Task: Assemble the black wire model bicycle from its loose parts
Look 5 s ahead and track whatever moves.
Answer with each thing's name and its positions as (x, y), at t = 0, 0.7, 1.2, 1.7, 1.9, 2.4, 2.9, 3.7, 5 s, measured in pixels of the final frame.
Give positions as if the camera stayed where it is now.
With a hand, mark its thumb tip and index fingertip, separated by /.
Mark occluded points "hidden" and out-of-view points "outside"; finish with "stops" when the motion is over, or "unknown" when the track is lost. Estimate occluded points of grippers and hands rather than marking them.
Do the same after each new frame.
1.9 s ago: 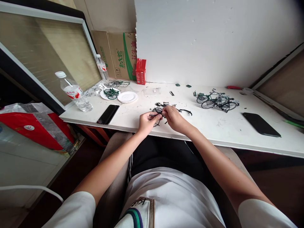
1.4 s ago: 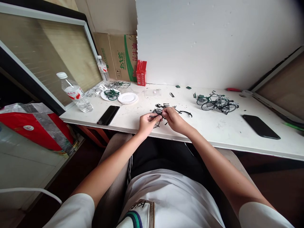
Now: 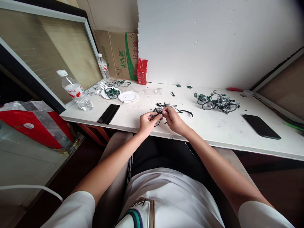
right hand: (163, 111)/(164, 115) (163, 112)/(164, 116) (163, 111)/(163, 115) (161, 110)/(161, 114) (161, 110)/(160, 114) (162, 110)/(161, 114) (164, 106)/(161, 114) (167, 104)/(161, 112) (169, 103)/(162, 110)

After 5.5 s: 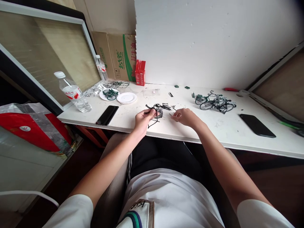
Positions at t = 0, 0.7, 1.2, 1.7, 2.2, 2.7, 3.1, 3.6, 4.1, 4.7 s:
black wire model bicycle frame with wheel: (155, 115) (158, 117) (161, 119) stops
small black screwdriver: (171, 115) (178, 106) (171, 105) (169, 109) stops
left hand: (156, 110)/(153, 111) (160, 111)/(156, 113) (165, 116)/(162, 118) stops
right hand: (172, 116)/(174, 117) (173, 103)/(175, 106) (179, 100)/(174, 99) (174, 103)/(171, 104) (173, 103)/(170, 105) (174, 105)/(169, 104) (174, 103)/(169, 98) (172, 105)/(170, 98) (172, 104)/(171, 101) (172, 105)/(169, 102)

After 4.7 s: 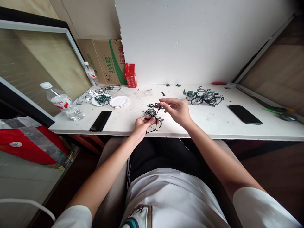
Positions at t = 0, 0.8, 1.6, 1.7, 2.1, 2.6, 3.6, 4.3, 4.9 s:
right hand: (161, 104)/(159, 101) (163, 103)/(160, 102) (161, 104)/(160, 102) (161, 105)/(160, 102) (160, 106)/(163, 105) (161, 108)/(161, 104) (162, 108)/(161, 106) (162, 107)/(161, 104) (164, 109)/(162, 107)

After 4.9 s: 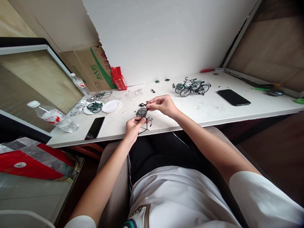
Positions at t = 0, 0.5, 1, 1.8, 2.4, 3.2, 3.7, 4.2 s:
small black screwdriver: (147, 110) (148, 110) (148, 110) (152, 109) (159, 105) (156, 114) (156, 114) hidden
right hand: (148, 107)/(148, 104) (148, 107)/(150, 104) (151, 108)/(148, 104) (151, 109)/(152, 106) (155, 106)/(159, 105) (158, 107)/(159, 108) (164, 99)/(164, 100) (148, 116)/(144, 111)

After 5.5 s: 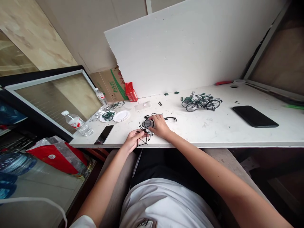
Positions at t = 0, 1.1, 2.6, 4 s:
black wire model bicycle frame with wheel: (146, 130) (145, 130) (138, 129) (141, 132)
left hand: (145, 133)/(144, 132) (145, 132)/(146, 131) (135, 127)/(137, 123) (140, 134)/(141, 127)
right hand: (150, 127)/(149, 120) (152, 119)/(149, 117) (148, 124)/(141, 128) (141, 132)/(142, 128)

